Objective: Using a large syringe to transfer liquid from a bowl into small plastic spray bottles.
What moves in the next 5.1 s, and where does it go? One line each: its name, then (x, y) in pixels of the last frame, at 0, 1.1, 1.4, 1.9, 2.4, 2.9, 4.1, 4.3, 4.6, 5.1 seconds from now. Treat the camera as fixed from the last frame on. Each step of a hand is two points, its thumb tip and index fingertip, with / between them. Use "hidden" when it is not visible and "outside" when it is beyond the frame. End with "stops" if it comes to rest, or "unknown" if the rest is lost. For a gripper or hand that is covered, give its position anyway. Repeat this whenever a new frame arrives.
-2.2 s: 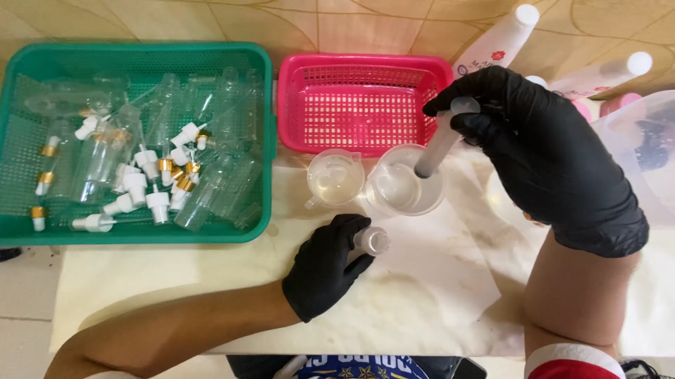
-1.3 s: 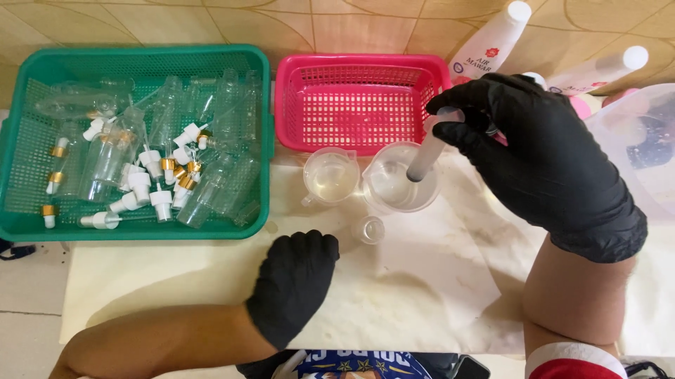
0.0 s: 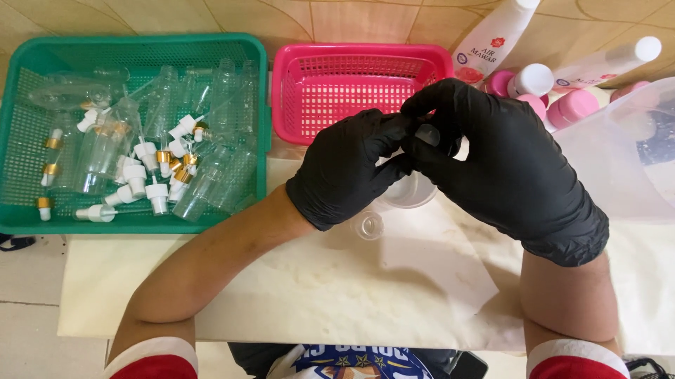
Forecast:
large clear plastic syringe: (420, 142) (414, 136) (403, 141) (415, 134) (422, 134) (433, 134) (429, 130) (427, 129) (428, 130) (423, 133)
left hand: (408, 161)/(415, 133) (425, 158)/(411, 142) (425, 157)/(400, 147) (431, 159)/(409, 146) (430, 161)/(408, 147) (431, 165)/(423, 141) (428, 163)/(422, 124) (428, 163)/(424, 121) (430, 170)/(424, 127) (429, 167)/(417, 127)
right hand: (418, 145)/(409, 120) (409, 130)/(404, 99) (417, 124)/(406, 85) (429, 120)/(409, 75) (455, 107)/(451, 98) (469, 103)/(478, 92) (466, 88)/(416, 101) (459, 91)/(438, 121) (457, 77)/(444, 147) (435, 100)/(415, 151)

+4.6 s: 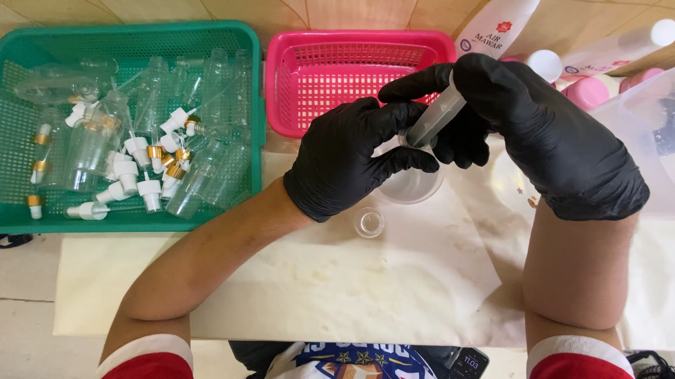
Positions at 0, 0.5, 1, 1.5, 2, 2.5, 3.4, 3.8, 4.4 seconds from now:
large clear plastic syringe: (431, 121) (425, 124) (423, 126) (420, 130) (417, 132) (430, 132) (486, 179) (479, 171) (487, 187)
left hand: (433, 163)/(426, 117) (431, 160)/(420, 118) (431, 160)/(417, 120) (432, 162)/(414, 117) (432, 160)/(414, 121) (430, 151)/(418, 112) (369, 253)/(345, 206) (377, 240)/(359, 201) (371, 237)/(364, 206)
right hand: (463, 62)/(448, 139) (440, 87)/(417, 144) (433, 90)/(443, 150) (411, 97)/(445, 155) (412, 99)/(439, 153) (417, 142)/(390, 132) (543, 172)/(510, 170) (540, 167)/(510, 168) (545, 199)/(513, 177)

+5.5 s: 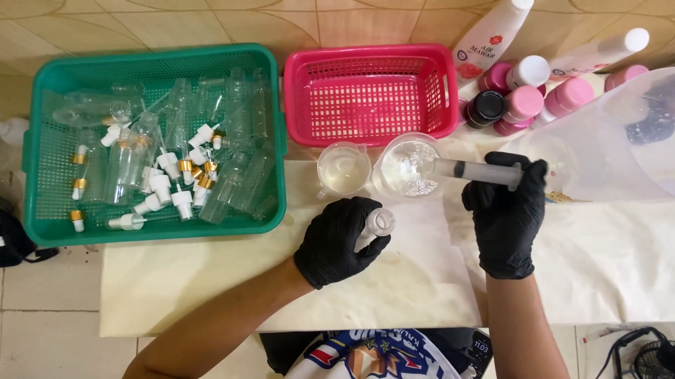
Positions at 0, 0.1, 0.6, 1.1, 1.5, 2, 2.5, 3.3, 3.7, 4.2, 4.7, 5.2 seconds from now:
large clear plastic syringe: (480, 173) (483, 173) (473, 175) (478, 173) (473, 174) (479, 175) (476, 181) (428, 182) (407, 162) (405, 142) (395, 139) (402, 140)
left hand: (386, 235)/(379, 210) (385, 235)/(378, 209) (389, 238)/(382, 212) (390, 239)/(383, 213) (388, 235)/(381, 209) (388, 236)/(380, 210) (389, 237)/(379, 212) (387, 241)/(370, 217) (390, 244)/(372, 217) (401, 244)/(376, 205) (392, 246)/(370, 201) (386, 241)/(369, 210)
right hand: (546, 164)/(500, 155) (546, 165)/(499, 157) (534, 164)/(488, 160) (543, 166)/(499, 157) (535, 165)/(489, 159) (544, 168)/(505, 159) (547, 165)/(498, 156) (451, 152)/(420, 164) (401, 119)/(382, 133) (416, 106)/(387, 137) (412, 61)/(398, 147) (424, 61)/(411, 141)

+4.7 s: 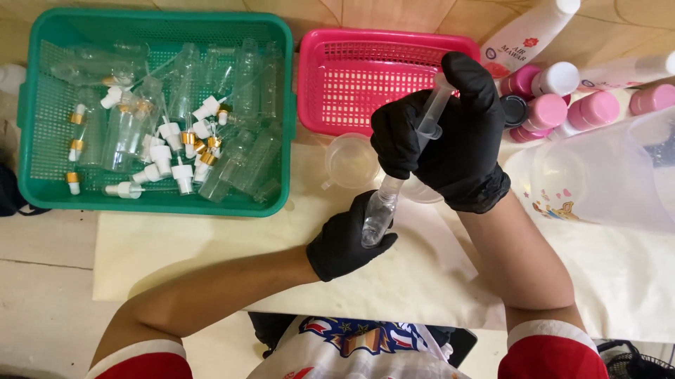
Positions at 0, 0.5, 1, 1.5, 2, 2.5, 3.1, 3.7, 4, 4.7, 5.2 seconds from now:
left hand: (393, 241)/(376, 193) (388, 235)/(374, 202) (387, 232)/(374, 205) (389, 237)/(374, 205) (391, 238)/(376, 205) (391, 239)/(377, 206) (391, 238)/(376, 206) (392, 241)/(376, 203) (395, 241)/(379, 204) (398, 229)/(379, 197) (395, 226)/(381, 194)
right hand: (451, 61)/(420, 151) (464, 62)/(434, 145) (463, 72)/(439, 150) (456, 77)/(436, 153) (450, 81)/(442, 143) (449, 77)/(442, 148) (483, 68)/(439, 147) (449, 77)/(438, 149) (472, 66)/(441, 153) (461, 58)/(440, 145) (461, 68)/(442, 149)

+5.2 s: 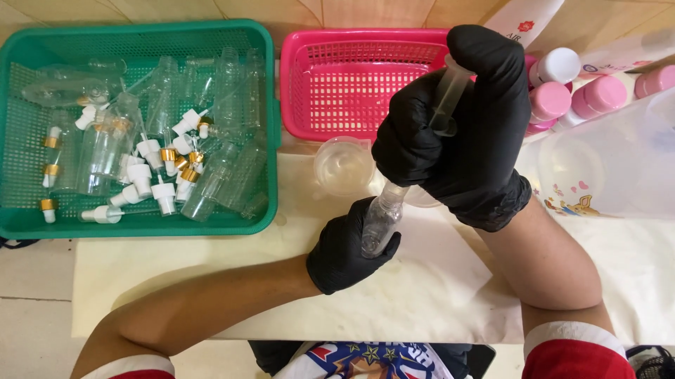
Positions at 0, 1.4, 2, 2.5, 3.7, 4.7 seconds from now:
right hand: (455, 41)/(440, 140) (449, 47)/(445, 132) (476, 22)/(441, 139) (468, 26)/(433, 142) (441, 60)/(429, 147) (448, 60)/(436, 149)

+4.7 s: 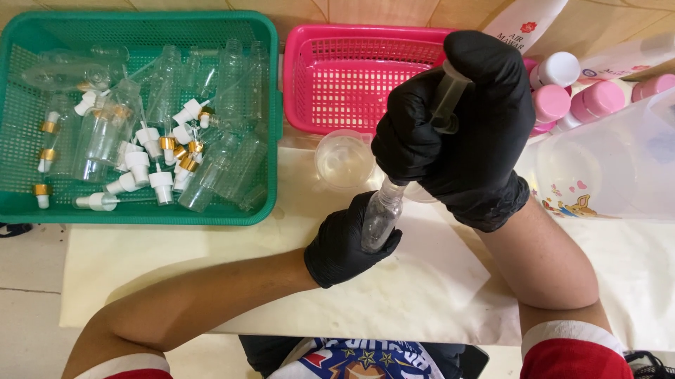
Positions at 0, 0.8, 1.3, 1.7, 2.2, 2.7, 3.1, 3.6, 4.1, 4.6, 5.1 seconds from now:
right hand: (455, 45)/(439, 136) (447, 50)/(436, 140) (450, 51)/(438, 141) (446, 53)/(441, 139) (448, 53)/(443, 137) (447, 52)/(439, 140) (455, 41)/(438, 138) (476, 21)/(437, 140) (460, 41)/(440, 137) (454, 56)/(443, 133) (451, 59)/(442, 139)

